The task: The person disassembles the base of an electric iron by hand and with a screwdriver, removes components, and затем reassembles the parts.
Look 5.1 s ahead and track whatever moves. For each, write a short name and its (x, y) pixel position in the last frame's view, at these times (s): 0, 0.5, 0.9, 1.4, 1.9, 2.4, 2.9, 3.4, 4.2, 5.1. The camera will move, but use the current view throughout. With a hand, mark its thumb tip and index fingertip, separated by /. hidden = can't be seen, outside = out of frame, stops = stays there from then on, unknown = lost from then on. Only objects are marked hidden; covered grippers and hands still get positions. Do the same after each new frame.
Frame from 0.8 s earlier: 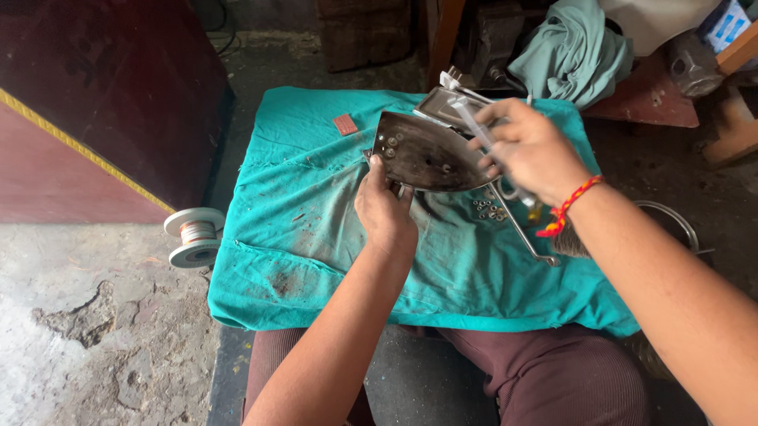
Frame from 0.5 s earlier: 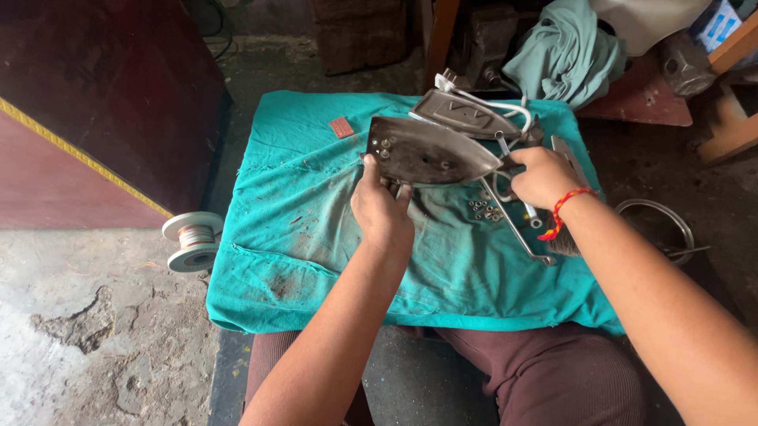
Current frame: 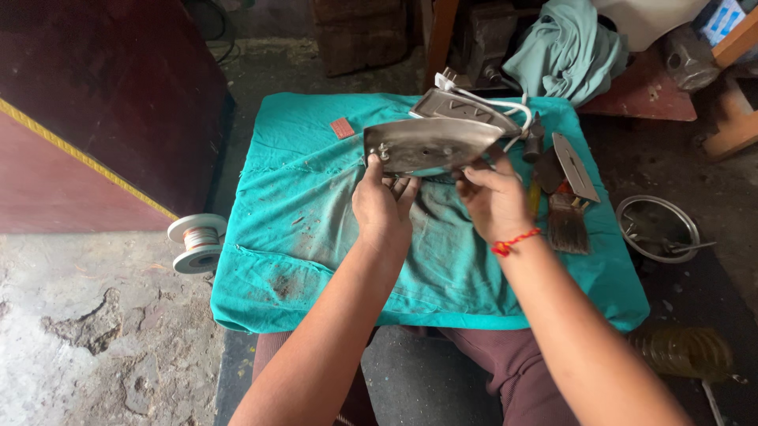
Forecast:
metal iron base cover: (429, 143) (423, 135) (421, 133) (393, 112) (391, 111) (394, 114) (408, 122) (399, 119) (390, 114) (386, 112)
yellow-handled screwdriver: (534, 193) (534, 193) (534, 193) (534, 193) (534, 193) (559, 171) (524, 165) (432, 193) (431, 177) (413, 174)
flat metal scraper: (550, 173) (550, 173) (550, 173) (559, 169) (568, 165) (578, 161) (507, 210) (526, 204) stops
left hand: (372, 158)/(393, 159) (364, 153)/(372, 181) (367, 173)/(357, 155) (366, 143)/(355, 132) (360, 133)/(358, 130) (359, 129)/(357, 136) (384, 143)/(372, 148) (370, 139)/(361, 147) (348, 143)/(351, 147) (342, 141)/(348, 144)
right hand: (472, 172)/(477, 138) (469, 129)/(468, 109) (472, 119)/(469, 102) (516, 157)/(511, 139) (520, 207)/(544, 176) (586, 192)/(570, 161) (514, 198)/(510, 203) (440, 211)/(442, 195) (445, 188)/(453, 178) (432, 187)/(435, 178)

